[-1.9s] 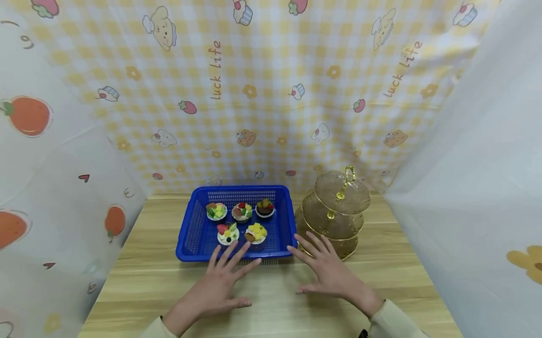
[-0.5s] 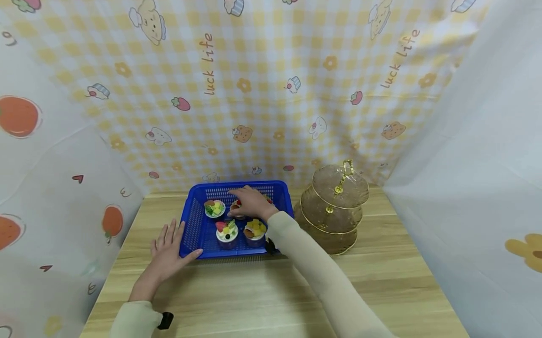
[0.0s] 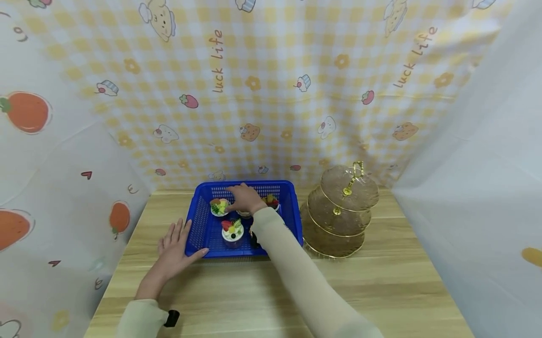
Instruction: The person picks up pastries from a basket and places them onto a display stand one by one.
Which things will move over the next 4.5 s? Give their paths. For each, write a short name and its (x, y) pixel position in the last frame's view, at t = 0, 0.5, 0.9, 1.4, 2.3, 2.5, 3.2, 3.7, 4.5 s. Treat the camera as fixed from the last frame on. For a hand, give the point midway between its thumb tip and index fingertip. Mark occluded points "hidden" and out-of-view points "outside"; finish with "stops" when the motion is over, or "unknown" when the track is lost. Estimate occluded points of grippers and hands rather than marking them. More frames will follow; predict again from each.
cupcake with yellow fruit, green leaves and pink topping: (219, 207) (219, 207) (219, 207) (220, 208) (218, 208) (218, 205) (224, 188) (239, 193) (309, 185)
right hand: (220, 201) (217, 204) (218, 204) (216, 207) (216, 209) (215, 205) (219, 191) (234, 195) (304, 188)

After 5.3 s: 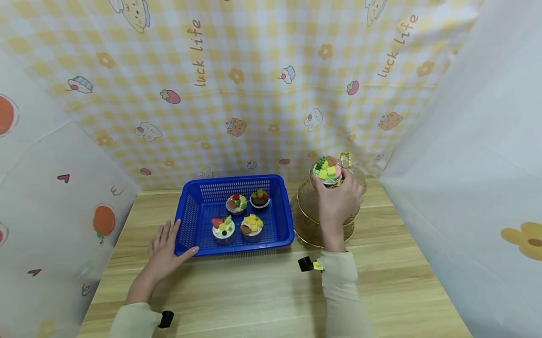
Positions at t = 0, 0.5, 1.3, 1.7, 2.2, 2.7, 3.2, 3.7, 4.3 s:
right hand: (323, 173) (322, 174) (324, 192) (312, 217) (271, 211) (240, 195) (232, 196) (231, 203) (231, 207)

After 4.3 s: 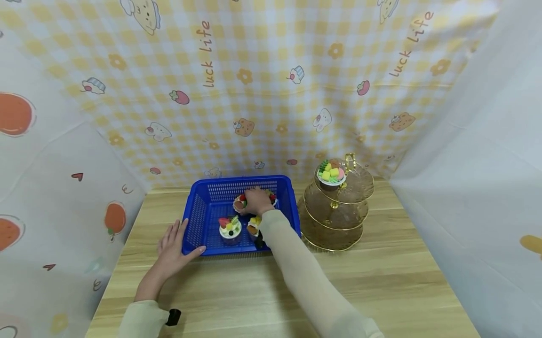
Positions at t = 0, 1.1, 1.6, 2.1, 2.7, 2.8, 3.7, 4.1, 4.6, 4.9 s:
cupcake with red berry, brown biscuit and green fruit: (242, 204) (237, 193) (246, 191) (272, 203) (336, 202) (347, 198) (368, 180) (364, 181) (364, 181) (368, 184)
right hand: (238, 207) (232, 197) (242, 193) (266, 204) (332, 204) (343, 199) (363, 180) (359, 181) (359, 181) (365, 181)

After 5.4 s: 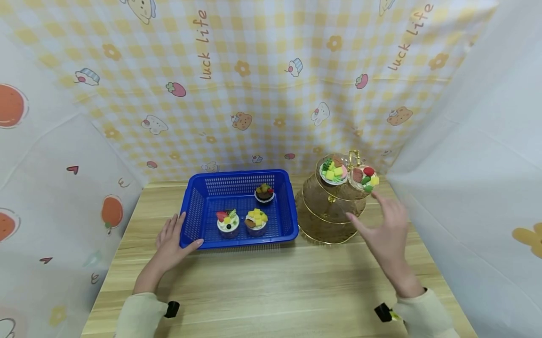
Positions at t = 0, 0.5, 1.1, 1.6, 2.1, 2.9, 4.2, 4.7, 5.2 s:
chocolate cupcake with fruit: (264, 193) (264, 193) (264, 193) (262, 195) (262, 194) (262, 194) (260, 182) (283, 198) (311, 203)
right hand: (357, 203) (298, 224) (262, 186) (256, 189) (256, 198) (257, 199) (256, 183) (280, 199) (306, 204)

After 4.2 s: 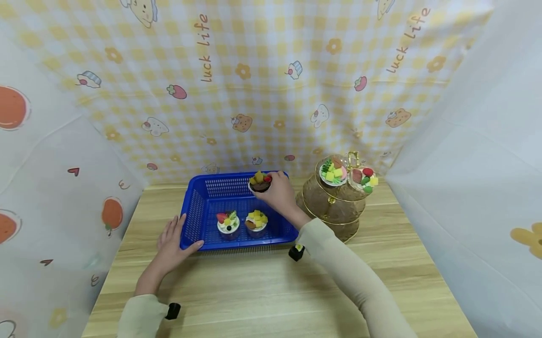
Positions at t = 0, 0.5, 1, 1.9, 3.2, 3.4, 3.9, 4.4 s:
chocolate cupcake with fruit: (260, 183) (284, 199) (311, 204) (322, 198) stops
right hand: (256, 185) (280, 200) (306, 205) (318, 197) (319, 198) (320, 203) (295, 212) (245, 200)

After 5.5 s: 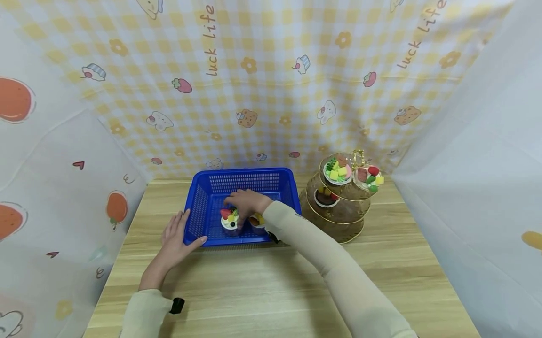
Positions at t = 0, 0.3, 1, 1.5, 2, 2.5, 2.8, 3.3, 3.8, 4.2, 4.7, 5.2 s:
white cupcake with strawberry and blueberry: (230, 220) (231, 220) (230, 213) (232, 194) (246, 186) (273, 198) (303, 211) (346, 220) (356, 209) (356, 200) stops
right hand: (225, 218) (226, 220) (227, 214) (228, 196) (243, 187) (271, 200) (303, 214) (346, 225) (357, 217) (356, 204) stops

